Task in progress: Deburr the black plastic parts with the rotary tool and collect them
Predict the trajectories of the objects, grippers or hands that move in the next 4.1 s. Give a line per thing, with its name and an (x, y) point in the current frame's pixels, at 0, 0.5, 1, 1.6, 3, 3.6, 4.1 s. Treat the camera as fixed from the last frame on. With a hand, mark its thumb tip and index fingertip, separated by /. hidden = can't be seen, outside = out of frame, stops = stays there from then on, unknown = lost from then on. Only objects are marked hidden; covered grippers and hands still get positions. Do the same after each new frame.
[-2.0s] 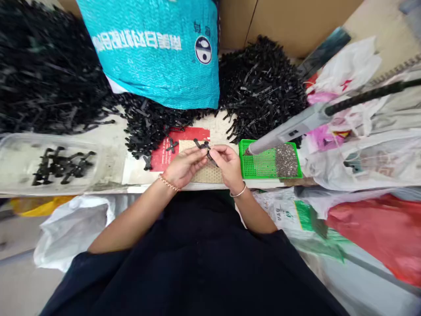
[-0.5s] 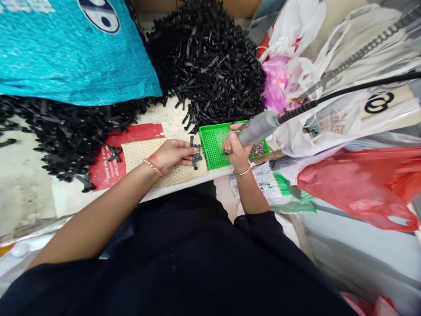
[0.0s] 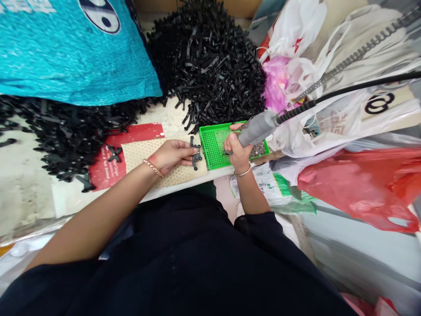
grey corded rotary tool: (253, 133) (250, 132) (266, 115) (235, 109) (261, 114) (253, 130) (250, 131)
right hand: (230, 132)/(231, 130) (228, 133)/(230, 133) (238, 110)/(227, 103) (209, 107)/(210, 105) (221, 116)/(220, 111) (231, 129)/(232, 126) (230, 129)/(232, 126)

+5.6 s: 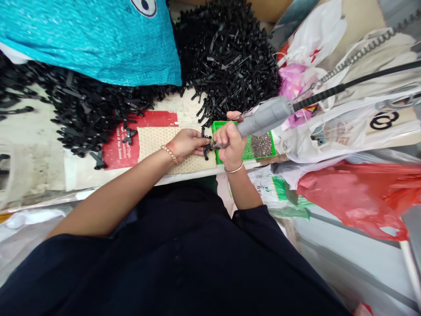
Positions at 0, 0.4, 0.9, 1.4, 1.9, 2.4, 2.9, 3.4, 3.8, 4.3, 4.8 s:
grey corded rotary tool: (258, 121) (258, 121) (248, 122) (242, 117) (262, 118) (257, 120) (254, 123) (237, 118) (290, 113) (267, 119) (266, 122)
left hand: (217, 141)/(205, 142) (216, 142)/(204, 142) (217, 142)/(204, 143) (218, 143)/(206, 143) (216, 142)/(204, 143) (217, 141)/(204, 143) (218, 141)/(204, 143) (219, 143)/(206, 142) (217, 142)/(207, 142) (212, 149)/(208, 142) (212, 148)/(209, 143)
right hand: (227, 118)/(224, 118) (229, 121)/(227, 116) (216, 127)/(214, 126) (212, 129)/(206, 121) (233, 120)/(222, 116) (227, 122)/(220, 118) (221, 126)/(218, 120) (209, 133)/(203, 127) (251, 114)/(246, 107) (245, 120)/(245, 117) (246, 121)/(245, 119)

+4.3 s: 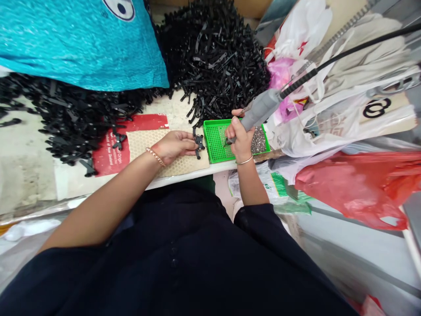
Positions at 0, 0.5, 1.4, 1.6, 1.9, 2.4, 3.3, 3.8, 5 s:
grey corded rotary tool: (255, 114) (255, 117) (251, 119) (261, 117) (250, 104) (242, 104) (242, 105) (236, 107) (242, 139)
black plastic linkage assembly: (198, 143) (198, 143) (198, 143) (199, 143) (197, 142) (196, 142) (197, 142) (197, 142) outside
left hand: (203, 148)/(200, 142) (204, 148)/(200, 142) (203, 148)/(199, 142) (204, 149)/(199, 142) (205, 149)/(200, 142) (205, 149)/(199, 142) (205, 150)/(200, 142) (205, 150)/(199, 143) (80, 127)/(76, 104)
right hand: (232, 117)/(233, 114) (234, 118)/(234, 116) (229, 121)/(230, 120) (238, 116)/(238, 107) (225, 99)/(216, 94) (213, 103)/(208, 98) (211, 102)/(208, 105) (202, 107)/(205, 108) (228, 140)/(232, 128)

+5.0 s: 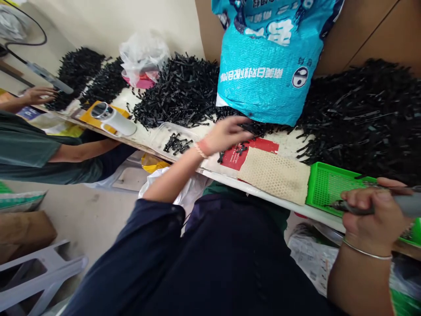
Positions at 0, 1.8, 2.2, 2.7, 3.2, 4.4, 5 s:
grey corded rotary tool: (391, 204) (361, 147) stops
black plastic linkage assembly: (172, 140) (172, 140) (172, 140) (170, 134) (164, 137) (170, 139) (171, 137)
black plastic strip: hidden (189, 104) (253, 154) (160, 133) hidden hidden hidden
left hand: (248, 139)/(248, 127) (198, 101)/(195, 96) (255, 162)/(258, 153) (173, 134)/(168, 129) (161, 139)/(157, 138) (168, 141)/(163, 142) (167, 142)/(164, 140)
right hand: (365, 194)/(376, 185) (301, 163)/(314, 142) (305, 140)/(297, 132) (299, 141)/(298, 141) (300, 138)/(298, 139) stops

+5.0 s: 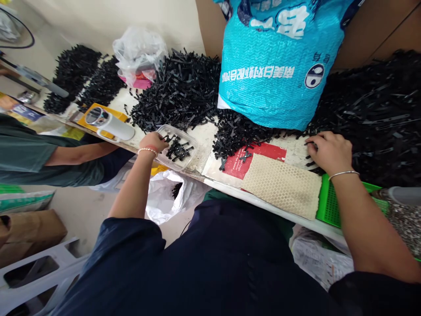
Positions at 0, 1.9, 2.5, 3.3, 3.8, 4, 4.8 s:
black plastic strip: hidden hidden (295, 179) (295, 182) (301, 180) (300, 179) (283, 173)
black plastic strip: hidden (352, 118) (328, 181) (311, 171) (295, 182) (296, 183) (289, 183)
right hand: (309, 141)/(309, 141) (353, 116)/(340, 111) (328, 190)/(318, 174) (309, 181)/(299, 167) (295, 189)/(291, 185) (296, 189)/(291, 184) (288, 187)/(285, 178)

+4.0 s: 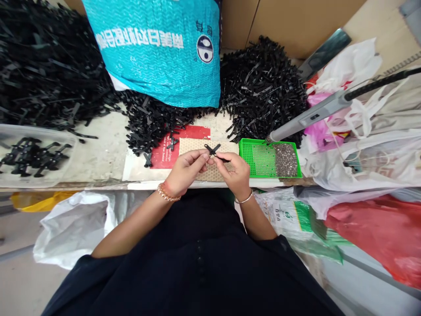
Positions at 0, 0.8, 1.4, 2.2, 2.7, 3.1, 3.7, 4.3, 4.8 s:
black plastic strip: (214, 150) (201, 149) (133, 158) (209, 169) (220, 168) (215, 167) (205, 168) (201, 161) (203, 160)
black plastic strip: (216, 154) (210, 156) (140, 164) (208, 181) (222, 177) (216, 176) (204, 179) (203, 171) (207, 169)
black cross-shaped plastic connector: (173, 143) (173, 143) (171, 140) (205, 154) (218, 154) (219, 148) (205, 153) (201, 152) (202, 152)
left hand: (215, 154)/(211, 159) (201, 146)/(196, 151) (130, 154)/(134, 159) (210, 172)/(207, 172) (223, 169)/(217, 173) (219, 168)/(213, 171) (207, 168)/(202, 172) (207, 162)/(200, 166) (209, 161)/(200, 166)
right hand: (216, 160)/(213, 157) (210, 161)/(206, 154) (173, 142)/(173, 146) (214, 151)/(210, 148) (220, 156)/(218, 147) (216, 154)/(217, 139) (206, 157)/(205, 146) (203, 155)/(203, 148) (203, 153)/(205, 150)

